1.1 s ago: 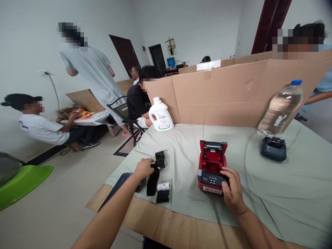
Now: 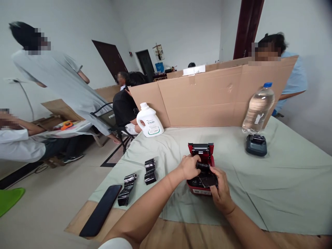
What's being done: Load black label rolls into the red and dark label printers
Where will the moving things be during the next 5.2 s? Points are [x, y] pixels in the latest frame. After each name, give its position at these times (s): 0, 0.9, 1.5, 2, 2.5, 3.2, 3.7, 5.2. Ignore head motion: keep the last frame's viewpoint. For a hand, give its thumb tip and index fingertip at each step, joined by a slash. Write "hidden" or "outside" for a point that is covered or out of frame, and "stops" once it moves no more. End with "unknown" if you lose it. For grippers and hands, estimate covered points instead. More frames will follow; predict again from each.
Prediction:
black label roll: [205, 173] [184, 180] [178, 183] [180, 185] [180, 186] [185, 183] [206, 175] [205, 176]
left hand: [199, 170]/[202, 165] [182, 184]/[181, 173] [176, 188]/[176, 178] [178, 191]/[178, 179] [177, 192]/[178, 181] [180, 184]/[183, 176] [203, 172]/[206, 166] [204, 172]/[206, 167]
right hand: [212, 182]/[211, 170] [191, 175]/[204, 178] [211, 176]/[206, 179] [211, 175]/[205, 179] unknown

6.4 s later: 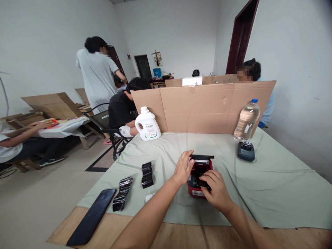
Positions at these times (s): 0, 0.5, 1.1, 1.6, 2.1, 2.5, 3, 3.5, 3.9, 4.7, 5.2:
red label printer with black lid: [200, 176] [201, 173] [201, 175] [191, 167] [160, 141] stops
small dark label printer: [246, 151] [246, 151] [246, 151] [246, 151] [246, 151] [246, 151] [245, 149] [241, 150] [200, 168] [199, 176] [199, 177]
left hand: [193, 161]/[196, 153] [194, 182]/[195, 172] [192, 181]/[188, 169] [179, 163]/[182, 160] [151, 139]/[154, 141] [155, 145]/[156, 144] [192, 177]/[193, 177] [195, 179]/[196, 179] [187, 171]/[189, 164] [192, 175]/[189, 164] [192, 172]/[191, 168]
right hand: [205, 184]/[200, 180] [200, 185]/[204, 174] [219, 174]/[214, 170] [209, 175]/[207, 170] [205, 178]/[203, 175] [205, 178]/[203, 175] [231, 153]/[244, 151] [235, 153]/[252, 148] [199, 179]/[211, 161] [199, 178]/[206, 165] [199, 179]/[206, 165]

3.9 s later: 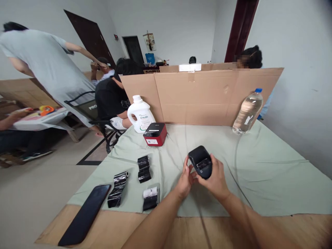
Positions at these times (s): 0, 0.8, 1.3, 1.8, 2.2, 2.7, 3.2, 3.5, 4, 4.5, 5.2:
small dark label printer: [200, 162] [199, 170] [199, 171] [200, 172] [199, 177] [197, 178] stops
glossy black patterned label roll: hidden [202, 175] [202, 175] [202, 175] [202, 175] [202, 175] [203, 174] [204, 175] [205, 176] [203, 175] [137, 204]
left hand: [187, 165]/[188, 157] [192, 168]/[188, 157] [191, 166]/[189, 160] [190, 167]/[189, 160] [196, 171]/[193, 160] [191, 169]/[191, 168] [197, 174]/[200, 171] [197, 176]/[200, 173] [199, 177]/[200, 174] [193, 169]/[195, 160] [144, 194]/[148, 184]
right hand: [199, 172]/[212, 154] [199, 172]/[205, 157] [199, 173]/[205, 158] [203, 171]/[205, 160] [208, 165]/[210, 174] [206, 165]/[207, 176] stops

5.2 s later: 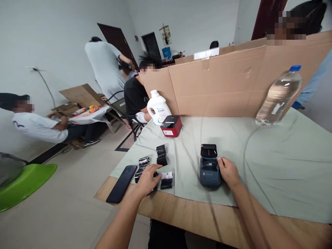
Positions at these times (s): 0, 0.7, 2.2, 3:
white roll with black label tail: [167, 180] [211, 168] [210, 166] hidden
left hand: [161, 175]/[164, 168] [211, 172]/[212, 167] [200, 159]/[199, 148] [204, 161]/[204, 156]
right hand: [219, 158]/[220, 167] [219, 158]/[220, 167] [210, 173]/[218, 149] [215, 161]/[215, 159]

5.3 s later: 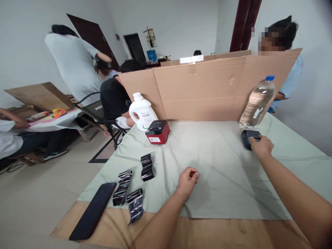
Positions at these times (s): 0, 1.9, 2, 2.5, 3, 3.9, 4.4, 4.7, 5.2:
red label printer with black lid: [158, 132] [207, 174] stops
black label roll: hidden [205, 188] [205, 188] [205, 188] [205, 188] [206, 175] [207, 172] [196, 175] [130, 194]
left hand: [198, 173]/[197, 174] [217, 194]/[201, 179] [214, 195]/[200, 181] [191, 176]/[194, 161] [192, 180]/[189, 155] [198, 167]/[204, 162] [204, 173]/[209, 166] [195, 173]/[194, 162] [136, 180]/[139, 171]
right hand: [250, 136]/[254, 137] [223, 163]/[214, 154] [220, 162]/[213, 155] [214, 187]/[209, 181] [207, 191]/[208, 192] [222, 165]/[218, 162] [221, 164]/[217, 161] stops

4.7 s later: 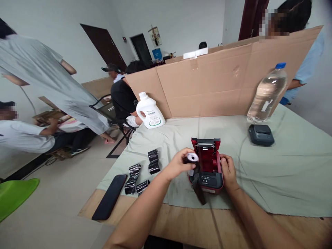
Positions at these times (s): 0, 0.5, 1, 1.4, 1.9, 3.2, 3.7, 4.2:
black label roll: [154, 161] [154, 161] [157, 160] [178, 202] [208, 171] [206, 176] stops
black label roll: [193, 167] [137, 183] [143, 177] stops
left hand: [196, 166]/[195, 156] [143, 173]/[146, 165] [158, 157]/[160, 150] [176, 199]/[189, 188] [206, 167]/[211, 161] [189, 176]/[197, 164] [189, 171]/[192, 158] unknown
right hand: [224, 158]/[220, 156] [222, 158]/[220, 157] [222, 159]/[219, 157] [222, 158]/[219, 156] [222, 158]/[219, 156] [226, 167]/[215, 165] [228, 163]/[220, 160] [225, 160]/[220, 155]

